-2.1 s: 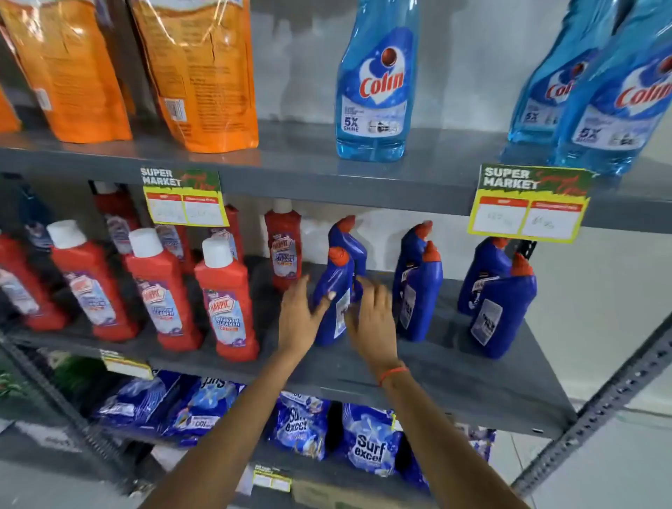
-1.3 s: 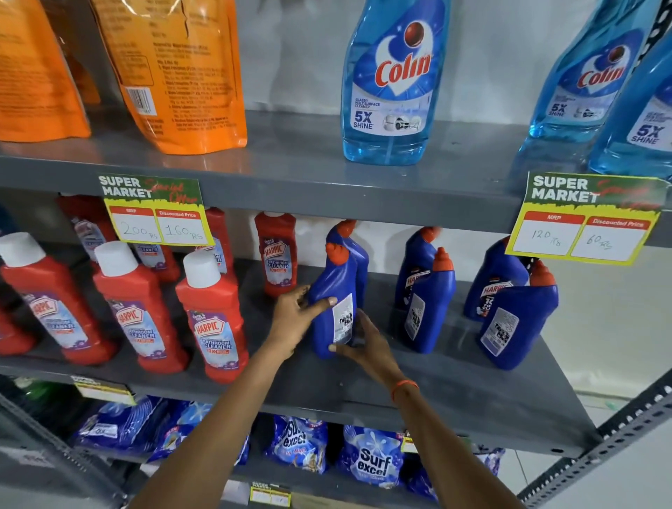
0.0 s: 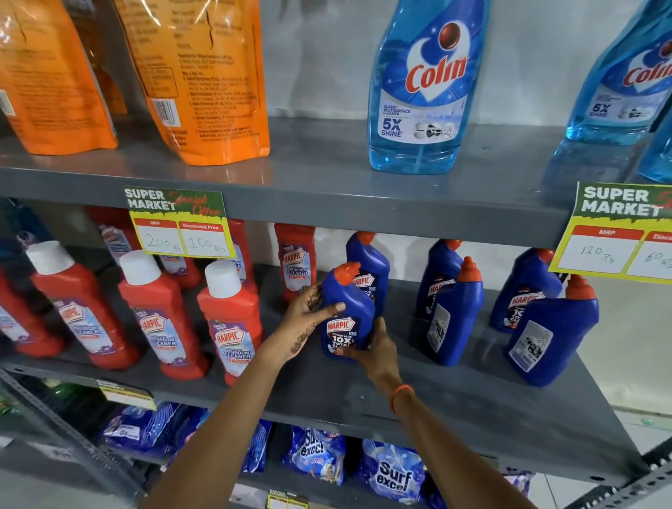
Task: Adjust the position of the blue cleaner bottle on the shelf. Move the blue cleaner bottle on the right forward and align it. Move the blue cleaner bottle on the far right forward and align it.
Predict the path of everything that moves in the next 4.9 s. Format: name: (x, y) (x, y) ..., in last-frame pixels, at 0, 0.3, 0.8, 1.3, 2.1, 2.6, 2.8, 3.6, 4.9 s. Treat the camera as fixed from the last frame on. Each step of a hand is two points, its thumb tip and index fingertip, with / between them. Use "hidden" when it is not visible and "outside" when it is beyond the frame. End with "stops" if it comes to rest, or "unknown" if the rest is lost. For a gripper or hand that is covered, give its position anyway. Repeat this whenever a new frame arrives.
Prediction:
blue Harpic cleaner bottle: (455, 315) (455, 315) (456, 311) (452, 313) (462, 310) (439, 316) (431, 316) stops
left hand: (343, 308)/(341, 283) (339, 304)/(334, 279) (417, 312)/(390, 270) (451, 317)/(446, 291) (453, 297)/(441, 283) (441, 321)/(431, 297) (434, 321)/(424, 299) (546, 337)/(534, 294) (547, 316)/(533, 298)
right hand: (338, 352)/(361, 325) (335, 347)/(360, 325) (433, 341)/(465, 319) (454, 354)/(461, 341) (466, 352)/(453, 327) (447, 358)/(444, 320) (443, 354)/(440, 317) (529, 364)/(551, 351) (542, 358)/(550, 337)

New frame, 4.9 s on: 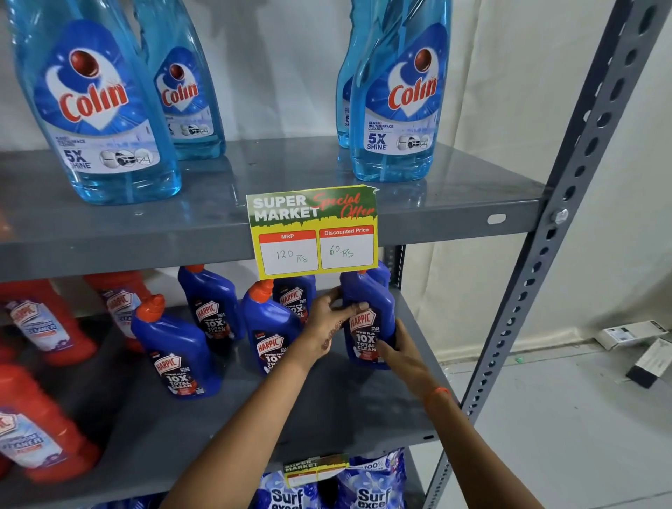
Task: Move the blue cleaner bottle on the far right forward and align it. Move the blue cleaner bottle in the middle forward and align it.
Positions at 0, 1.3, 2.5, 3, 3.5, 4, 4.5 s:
blue Harpic cleaner bottle: (272, 330) (272, 330) (275, 328) (294, 345) (297, 374) (299, 377) (293, 384)
blue Harpic cleaner bottle: (369, 317) (395, 358) (398, 368) stops
left hand: (366, 305)/(358, 290) (388, 398)/(378, 374) (274, 357)/(252, 336) (286, 386)/(275, 368) (288, 419)/(277, 396) (289, 424)/(278, 401) (266, 396)/(239, 362)
right hand: (373, 343)/(376, 322) (419, 396)/(410, 374) (297, 369)/(302, 336) (319, 391)/(318, 367) (326, 419)/(323, 394) (321, 418)/(322, 395) (310, 395)/(322, 354)

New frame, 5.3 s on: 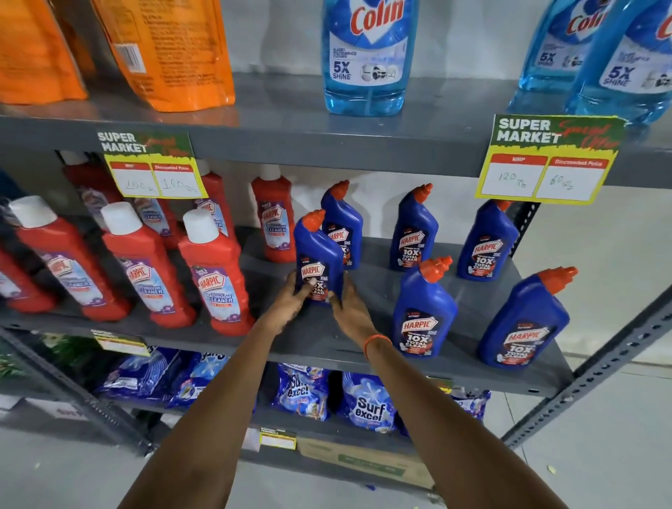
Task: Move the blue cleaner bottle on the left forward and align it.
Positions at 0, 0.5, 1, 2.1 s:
blue Harpic cleaner bottle: (318, 260) (323, 288) (322, 296) (319, 294)
left hand: (316, 281)/(308, 268) (311, 320)/(309, 312) (307, 326)/(306, 315) (322, 346)/(317, 326)
right hand: (329, 294)/(342, 273) (332, 323)/(347, 300) (332, 331)/(342, 312) (334, 339)/(355, 311)

